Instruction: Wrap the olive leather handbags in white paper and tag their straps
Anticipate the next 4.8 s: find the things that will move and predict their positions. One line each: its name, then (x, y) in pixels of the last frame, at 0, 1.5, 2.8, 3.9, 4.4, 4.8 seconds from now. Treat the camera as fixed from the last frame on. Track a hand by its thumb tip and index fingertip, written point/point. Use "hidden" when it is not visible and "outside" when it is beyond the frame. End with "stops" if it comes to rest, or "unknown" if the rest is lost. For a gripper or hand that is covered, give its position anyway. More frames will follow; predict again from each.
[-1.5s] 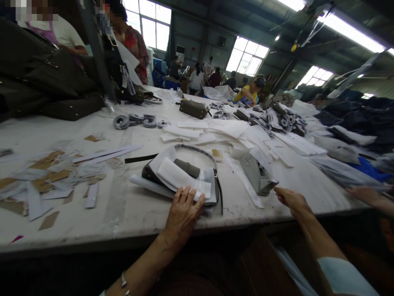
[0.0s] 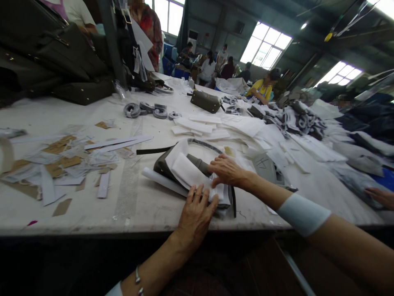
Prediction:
olive leather handbag with white wrapping: (188, 174) (192, 172) (199, 181) (199, 181) stops
piece of clear tape: (213, 183) (213, 183) (222, 171) (222, 175) (221, 176) (224, 176)
left hand: (212, 206)/(218, 196) (210, 220)/(221, 201) (183, 179)/(179, 179) (179, 178)/(183, 170) (180, 209)/(189, 199) (180, 218)/(191, 205)
right hand: (213, 181)/(214, 173) (215, 174)/(214, 166) (190, 223)/(188, 186) (187, 209)/(185, 183) (197, 203)/(188, 186) (193, 206)/(189, 188)

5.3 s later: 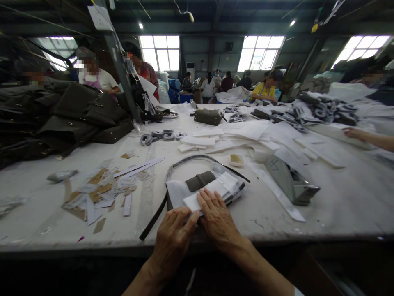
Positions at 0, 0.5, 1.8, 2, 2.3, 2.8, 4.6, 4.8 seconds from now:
left hand: (191, 220)/(200, 213) (193, 220)/(198, 220) (191, 221)/(195, 220) (188, 220)/(193, 219) (187, 226)/(197, 211) (180, 215)/(190, 204) (170, 211)/(186, 200) (170, 212)/(185, 201)
right hand: (202, 214)/(197, 197) (202, 208)/(199, 192) (197, 217)/(193, 197) (198, 224)/(193, 197) (198, 219)/(194, 196) (191, 219)/(189, 198) (274, 191)/(270, 191) (276, 191)/(275, 195)

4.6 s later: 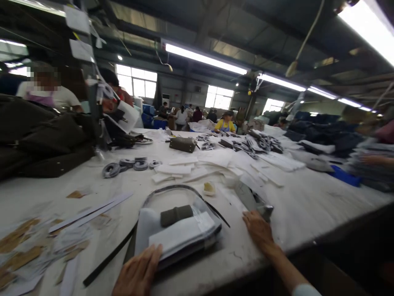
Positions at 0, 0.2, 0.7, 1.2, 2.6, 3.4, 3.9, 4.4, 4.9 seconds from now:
olive leather handbag with white wrapping: (177, 231) (177, 233) (175, 227) (164, 216) (165, 212) (182, 237) (178, 233) stops
thin white paper strip: (245, 206) (246, 210) (213, 240) (202, 273) (190, 286) (183, 287) stops
left hand: (143, 269)/(164, 247) (143, 270)/(163, 248) (141, 258)/(148, 238) (134, 255)/(132, 238) (134, 256)/(133, 237) (161, 271)/(172, 252) (166, 266)/(177, 248) stops
right hand: (245, 216)/(243, 217) (247, 216)/(246, 220) (217, 258)/(217, 260) (201, 244)/(203, 249) (191, 246)/(192, 253) (173, 203)/(178, 207) (175, 204)/(180, 194) (167, 208)/(169, 212) (155, 221)/(163, 221)

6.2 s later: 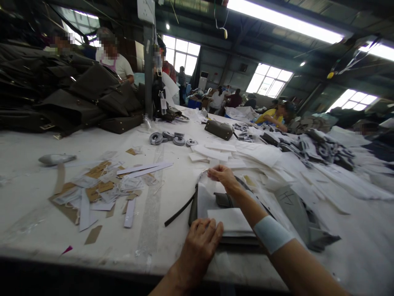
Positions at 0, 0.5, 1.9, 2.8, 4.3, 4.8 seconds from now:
olive leather handbag with white wrapping: (228, 214) (234, 217) stops
thin white paper strip: (211, 181) (214, 207) (218, 208) (217, 258) (216, 219) (214, 214)
left hand: (215, 234)/(223, 225) (214, 237)/(221, 227) (214, 237)/(221, 228) (216, 236)/(223, 227) (215, 241)/(220, 241) (213, 225)/(214, 233)
right hand: (207, 169)/(212, 173) (213, 216)/(208, 219) (225, 200)/(221, 196) (224, 289)/(217, 295) (227, 228)/(220, 230) (216, 217)/(216, 221)

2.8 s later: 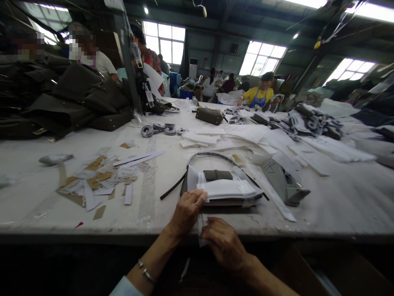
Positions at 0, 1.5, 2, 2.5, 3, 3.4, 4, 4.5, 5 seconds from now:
thin white paper strip: (203, 218) (201, 189) (201, 187) stops
piece of clear tape: hidden hidden hidden hidden hidden (305, 181) (312, 195) (311, 203) (239, 194)
left hand: (201, 202)/(208, 195) (200, 206)/(205, 205) (199, 195)/(201, 201) (209, 208)/(212, 198) (203, 207)/(209, 195) (199, 206)/(209, 196) (202, 205)/(209, 195) stops
right hand: (208, 237)/(202, 241) (209, 194)/(203, 196) (202, 189)/(203, 192) (203, 189)/(204, 191) (255, 165)/(255, 166) (305, 177)/(307, 183) (313, 193)/(314, 197) (312, 203)/(317, 208) (243, 191)/(245, 195)

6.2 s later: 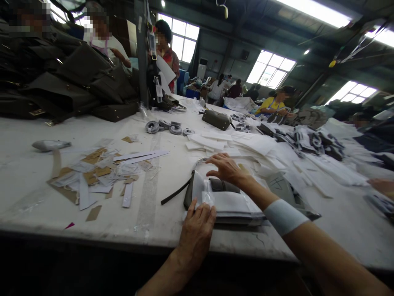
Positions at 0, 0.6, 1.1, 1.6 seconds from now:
left hand: (209, 218)/(216, 208) (196, 205)/(199, 204) (136, 165)/(138, 168) (152, 177)/(151, 177)
right hand: (206, 177)/(205, 166) (206, 194)/(206, 178) (198, 194)/(198, 183) (199, 193)/(199, 184)

